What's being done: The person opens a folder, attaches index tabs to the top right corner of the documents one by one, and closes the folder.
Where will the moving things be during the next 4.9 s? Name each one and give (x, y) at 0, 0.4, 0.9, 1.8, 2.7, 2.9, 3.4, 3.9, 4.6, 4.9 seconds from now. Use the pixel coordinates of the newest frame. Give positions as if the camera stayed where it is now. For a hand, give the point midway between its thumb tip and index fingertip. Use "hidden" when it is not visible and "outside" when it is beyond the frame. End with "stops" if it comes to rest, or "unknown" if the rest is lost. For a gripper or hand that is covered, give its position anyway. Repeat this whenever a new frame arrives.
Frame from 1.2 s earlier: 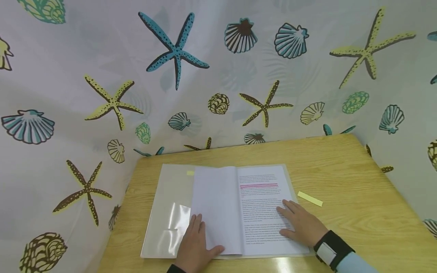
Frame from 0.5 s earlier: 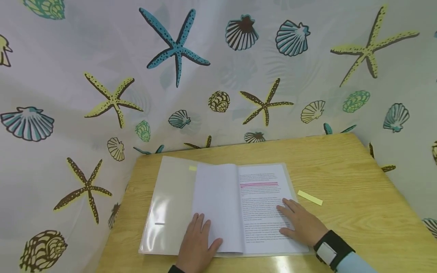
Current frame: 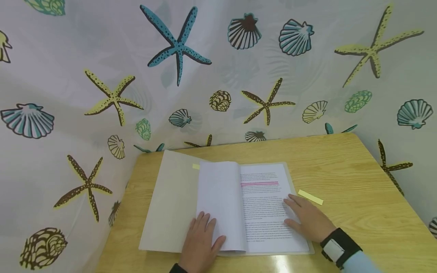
yellow index tab pad: (311, 197) (309, 197) (309, 198) (254, 225) (253, 222) (254, 220) (257, 212) (258, 215) (261, 209) (262, 209)
left hand: (221, 223) (225, 221) (225, 222) (252, 221) (255, 218) (253, 217) (253, 216) (254, 220) (248, 221) (246, 221)
right hand: (283, 206) (307, 194) (314, 198) (257, 218) (257, 212) (258, 208) (257, 209) (254, 210) (261, 206) (262, 205)

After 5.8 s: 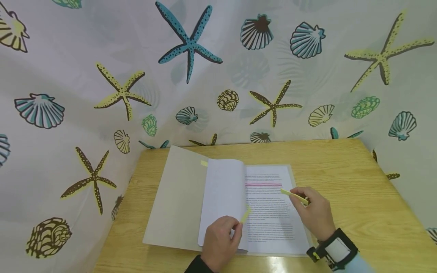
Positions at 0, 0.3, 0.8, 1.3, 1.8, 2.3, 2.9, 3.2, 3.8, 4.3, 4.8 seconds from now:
yellow index tab pad: (295, 196) (309, 197) (311, 201) (312, 199) (316, 206) stops
single yellow index tab: (246, 215) (245, 216) (245, 216) (246, 216) (249, 214) (260, 216) (258, 223) (260, 227) (269, 227) (262, 233) (275, 206)
left hand: (240, 222) (239, 222) (239, 223) (240, 223) (244, 219) (254, 220) (260, 218) (262, 220) (264, 227) (264, 227) (265, 231)
right hand: (289, 191) (305, 192) (307, 198) (310, 198) (275, 206) (259, 217) (261, 222) (265, 225) (260, 221) (261, 225) (271, 200)

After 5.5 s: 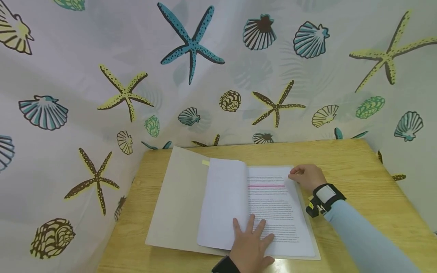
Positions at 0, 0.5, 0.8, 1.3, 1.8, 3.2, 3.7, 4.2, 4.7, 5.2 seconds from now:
right hand: (288, 173) (285, 170) stops

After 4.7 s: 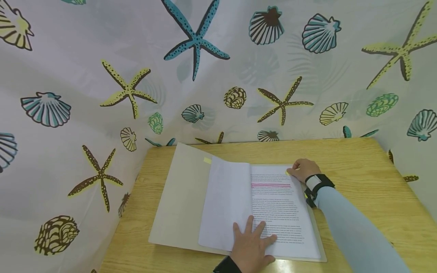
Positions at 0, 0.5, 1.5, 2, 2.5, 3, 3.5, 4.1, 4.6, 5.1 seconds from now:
right hand: (289, 169) (288, 170) (289, 170) (290, 168) (289, 170) (296, 163) (296, 208) (296, 213) (297, 221) (296, 220)

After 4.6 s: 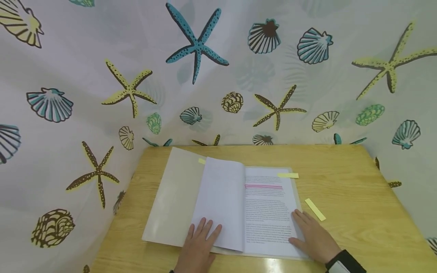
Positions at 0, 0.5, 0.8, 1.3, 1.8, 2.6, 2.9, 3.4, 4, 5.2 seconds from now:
single yellow index tab: (288, 175) (288, 175) (288, 175) (288, 175) (288, 175) (258, 157) (247, 150) (208, 163) stops
printed page with pink highlight: (271, 211) (271, 210) (271, 211) (271, 210) (273, 210) (262, 205) (246, 200) (227, 204) (223, 201) (222, 204)
left hand: (220, 237) (214, 235) (215, 236) (216, 236) (225, 239) (239, 232) (235, 226) (217, 210) (247, 227) (245, 235)
right hand: (288, 222) (287, 221) (287, 222) (290, 218) (296, 212) (273, 200) (255, 201) (245, 208) stops

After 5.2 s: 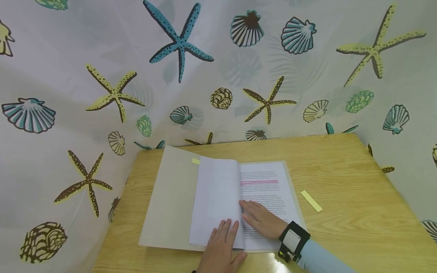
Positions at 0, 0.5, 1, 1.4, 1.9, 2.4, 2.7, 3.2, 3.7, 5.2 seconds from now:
yellow index tab pad: (311, 201) (311, 201) (310, 200) (309, 199) (307, 198) (264, 205) (252, 214) (246, 212) stops
left hand: (242, 232) (243, 229) (242, 228) (243, 221) (239, 215) (244, 210) stops
right hand: (242, 204) (244, 201) (286, 190) (308, 198) (307, 198) (261, 203) (247, 211) (254, 207) (252, 207) (252, 204)

